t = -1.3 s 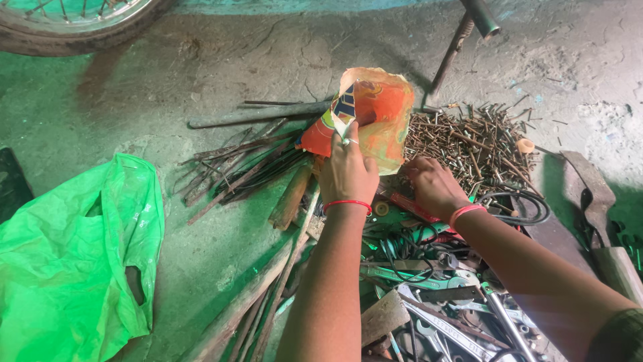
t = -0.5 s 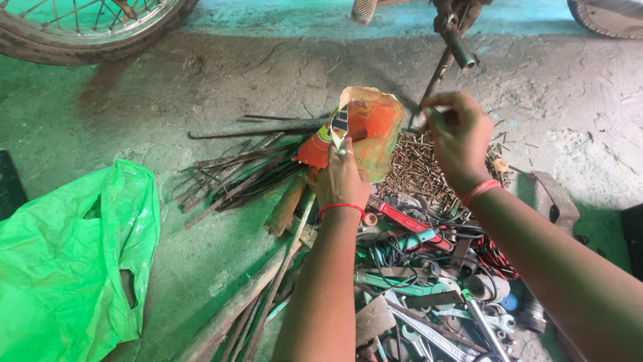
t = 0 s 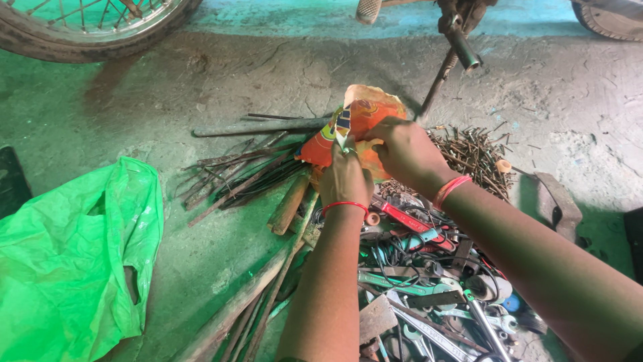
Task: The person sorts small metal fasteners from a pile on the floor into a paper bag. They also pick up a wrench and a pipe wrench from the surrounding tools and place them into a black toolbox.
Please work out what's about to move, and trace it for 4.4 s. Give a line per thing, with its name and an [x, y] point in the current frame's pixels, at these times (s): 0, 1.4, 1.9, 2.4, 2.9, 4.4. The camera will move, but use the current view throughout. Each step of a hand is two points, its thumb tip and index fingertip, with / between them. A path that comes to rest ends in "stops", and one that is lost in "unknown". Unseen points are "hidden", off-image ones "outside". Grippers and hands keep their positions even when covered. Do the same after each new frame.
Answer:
right hand: [379, 148]/[366, 138] [408, 193]/[411, 195] [410, 192]/[402, 187] [413, 187]/[408, 180] [412, 190]/[409, 186] [434, 142]/[437, 145]

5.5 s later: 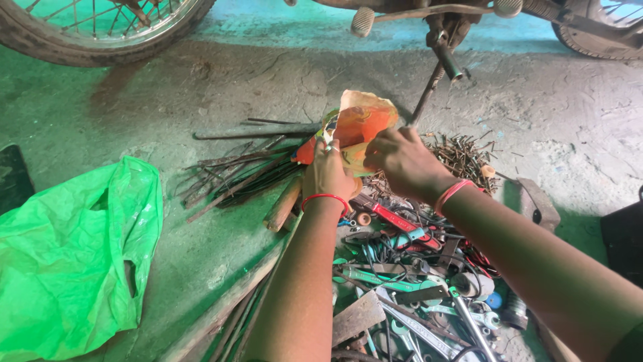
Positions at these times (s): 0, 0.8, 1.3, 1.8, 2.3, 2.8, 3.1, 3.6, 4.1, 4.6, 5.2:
small rusty nail: hidden hidden hidden [414, 198] [392, 122] hidden hidden hidden hidden hidden hidden
right hand: [389, 165]/[372, 166] [440, 161]/[431, 157] [415, 196]/[421, 196] [416, 198]/[417, 197] [405, 128]/[398, 122] [366, 152]/[355, 142] [405, 129]/[395, 122] [418, 182]/[415, 179] [419, 193]/[419, 196] [426, 148]/[423, 145] [367, 146]/[362, 137]

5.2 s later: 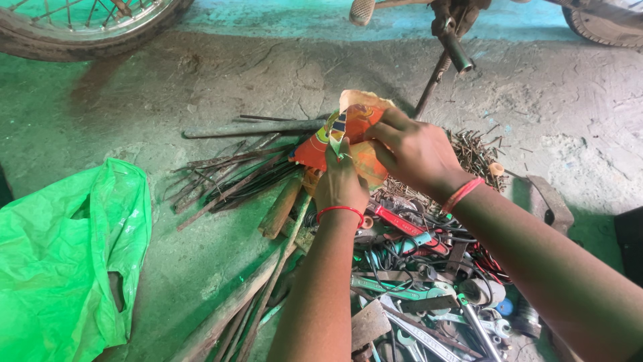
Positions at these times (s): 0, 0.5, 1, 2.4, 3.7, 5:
orange printed paper bag: [350, 131] [357, 139] [357, 140] [360, 140] [354, 140] [359, 139]
right hand: [376, 147]/[369, 137] [420, 175]/[414, 173] [414, 217]/[399, 206] [400, 172]/[395, 166] [409, 122]/[405, 115] [402, 193]/[394, 184]

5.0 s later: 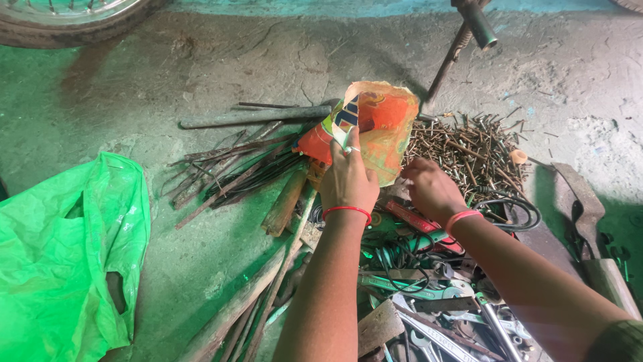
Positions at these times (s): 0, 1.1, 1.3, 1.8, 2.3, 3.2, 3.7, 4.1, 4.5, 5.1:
small rusty nail: hidden hidden hidden hidden hidden [429, 147] [409, 96] hidden hidden hidden
right hand: [413, 186]/[404, 176] [431, 116]/[431, 109] [416, 166]/[417, 154] [427, 183]/[421, 174] [421, 193]/[407, 181] [435, 150]/[431, 147] [416, 103]/[419, 92] [410, 106]/[409, 94] [431, 166]/[427, 156] [437, 183]/[429, 172]

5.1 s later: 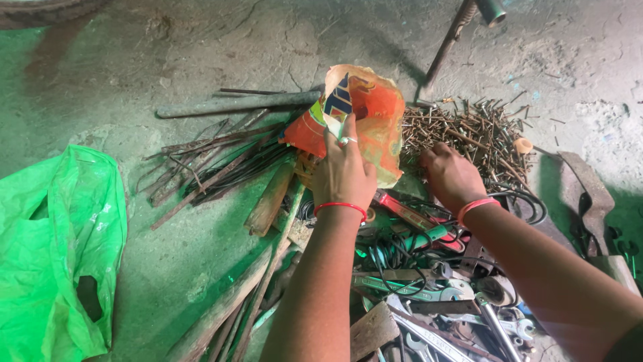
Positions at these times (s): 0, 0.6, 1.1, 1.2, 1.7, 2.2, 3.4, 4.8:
small rusty nail: hidden [433, 159] [387, 103] [372, 114] hidden hidden hidden hidden
small rusty nail: hidden hidden hidden hidden hidden [411, 145] [392, 98] hidden
left hand: [363, 163]/[349, 113] [362, 165]/[347, 114] [358, 167]/[343, 117] [359, 167]/[342, 116] [358, 163]/[342, 114] [360, 163]/[346, 111] [359, 168]/[353, 122] [360, 169]/[354, 130]
right hand: [436, 171]/[427, 159] [442, 162]/[436, 155] [398, 111]/[391, 101] [391, 117]/[381, 107] [435, 119]/[435, 108] [408, 148]/[410, 139] [404, 108]/[399, 93] [434, 175]/[420, 152]

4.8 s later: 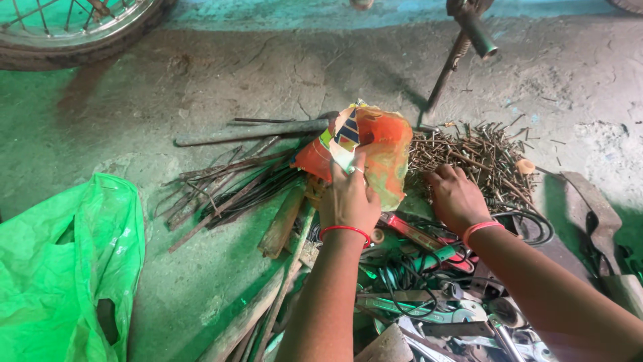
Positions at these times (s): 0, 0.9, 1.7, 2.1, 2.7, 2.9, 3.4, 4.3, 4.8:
small rusty nail: hidden hidden hidden hidden hidden [405, 187] [427, 118] hidden hidden
right hand: [439, 195]/[425, 173] [431, 153]/[444, 159] [439, 121]/[439, 106] [410, 195]/[400, 187] [399, 203]/[389, 193] [407, 192]/[405, 184] [438, 122]/[434, 115] [452, 130]/[442, 119] [430, 204]/[410, 187]

